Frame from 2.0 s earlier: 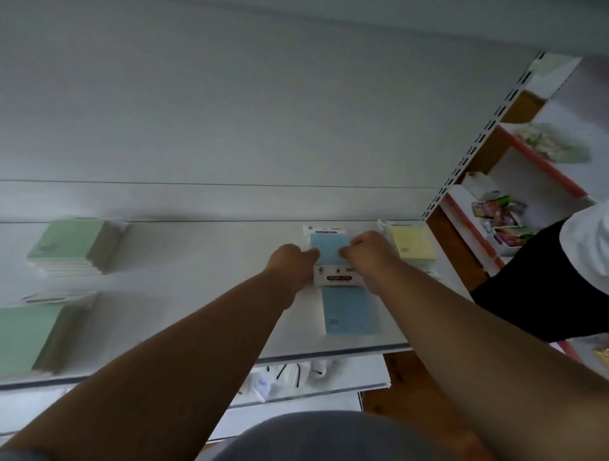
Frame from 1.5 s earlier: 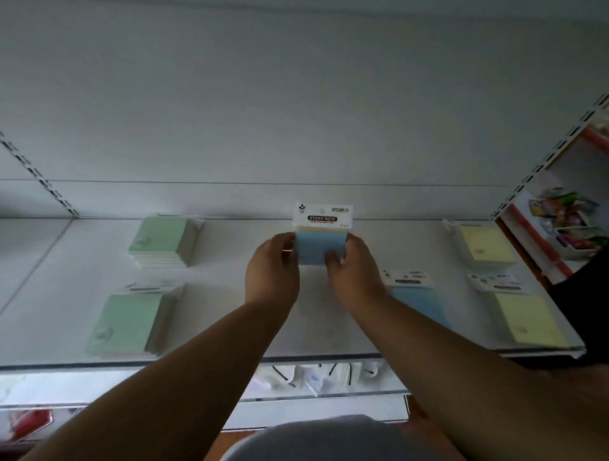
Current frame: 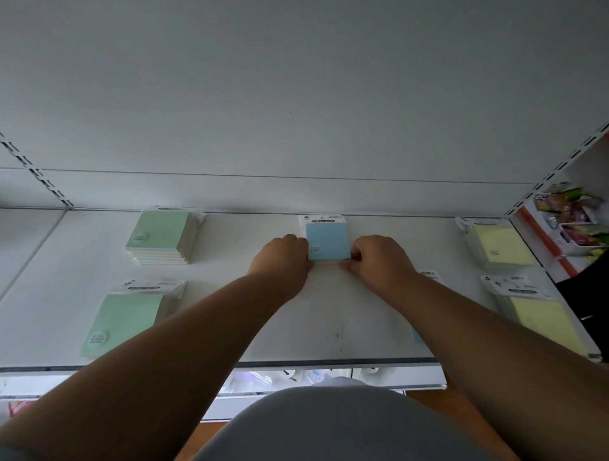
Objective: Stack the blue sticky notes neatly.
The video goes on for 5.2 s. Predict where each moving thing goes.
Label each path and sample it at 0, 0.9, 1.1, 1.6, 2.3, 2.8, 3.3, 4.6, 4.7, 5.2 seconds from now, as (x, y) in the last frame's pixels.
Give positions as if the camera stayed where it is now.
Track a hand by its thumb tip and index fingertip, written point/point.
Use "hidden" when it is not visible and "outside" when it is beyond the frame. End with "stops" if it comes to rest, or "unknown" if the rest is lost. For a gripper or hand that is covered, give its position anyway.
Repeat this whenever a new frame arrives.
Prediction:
stack of blue sticky notes: (426, 279) (425, 310) (425, 308) (347, 310) (331, 320) stops
left hand: (310, 256)/(301, 250) (400, 313)/(386, 300) (405, 311)/(397, 304) (318, 324)/(318, 313) (305, 323)/(291, 313) (311, 342)/(302, 337) (306, 344)/(304, 338) (291, 316)/(292, 325) (301, 319)/(299, 329) (302, 326)/(307, 331)
right hand: (345, 262)/(357, 263) (434, 295)/(454, 284) (433, 300)/(442, 295) (363, 312)/(366, 297) (349, 313)/(369, 326) (355, 350)/(367, 351) (357, 349)/(370, 343) (363, 312)/(364, 317) (359, 316)/(362, 321) (361, 321)/(366, 323)

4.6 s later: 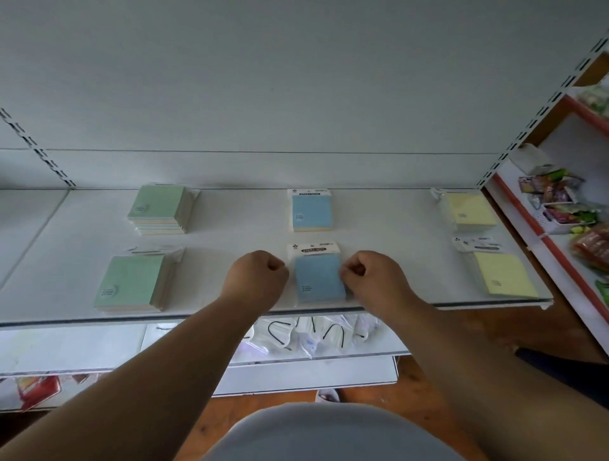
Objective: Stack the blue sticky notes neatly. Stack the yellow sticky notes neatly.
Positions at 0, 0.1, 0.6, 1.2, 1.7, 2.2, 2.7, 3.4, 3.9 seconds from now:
stack of yellow sticky notes: (469, 210) (469, 210) (469, 210) (469, 210) (469, 208) (434, 198) (417, 213) (426, 207) (422, 207)
left hand: (279, 272)/(281, 280) (288, 274)/(287, 284) (289, 281)/(294, 286) (426, 251)/(424, 246) (456, 218)/(447, 216) (421, 211)/(415, 194) (407, 228)/(400, 207) (411, 228)/(389, 218) (415, 224)/(397, 219)
right hand: (343, 267)/(345, 272) (339, 271)/(342, 275) (342, 275)/(346, 276) (454, 239)/(460, 241) (475, 214)/(487, 218) (451, 204)/(455, 184) (432, 215)/(431, 208) (432, 228)/(463, 226) (436, 232)/(459, 227)

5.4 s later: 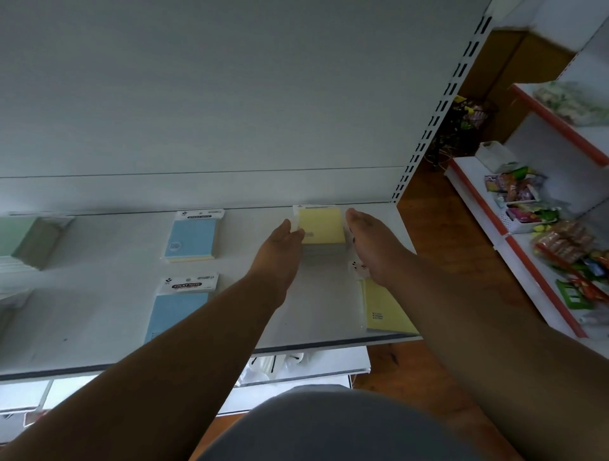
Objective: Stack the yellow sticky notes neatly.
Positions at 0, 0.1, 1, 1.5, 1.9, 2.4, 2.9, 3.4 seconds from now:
stack of yellow sticky notes: (384, 309) (384, 309) (393, 318) (346, 310) (337, 311) (335, 308) stops
left hand: (305, 227)/(295, 214) (294, 237)/(293, 226) (359, 312)/(348, 306) (315, 318)/(308, 313) (310, 311)/(304, 316) (322, 335)/(303, 320) (318, 328)/(301, 320) (320, 339)/(296, 319)
right hand: (350, 209)/(338, 218) (356, 220)/(347, 230) (383, 296)/(386, 299) (353, 310)/(359, 291) (348, 297)/(365, 318) (344, 329)/(362, 319) (349, 331)/(367, 329) (350, 338)/(376, 331)

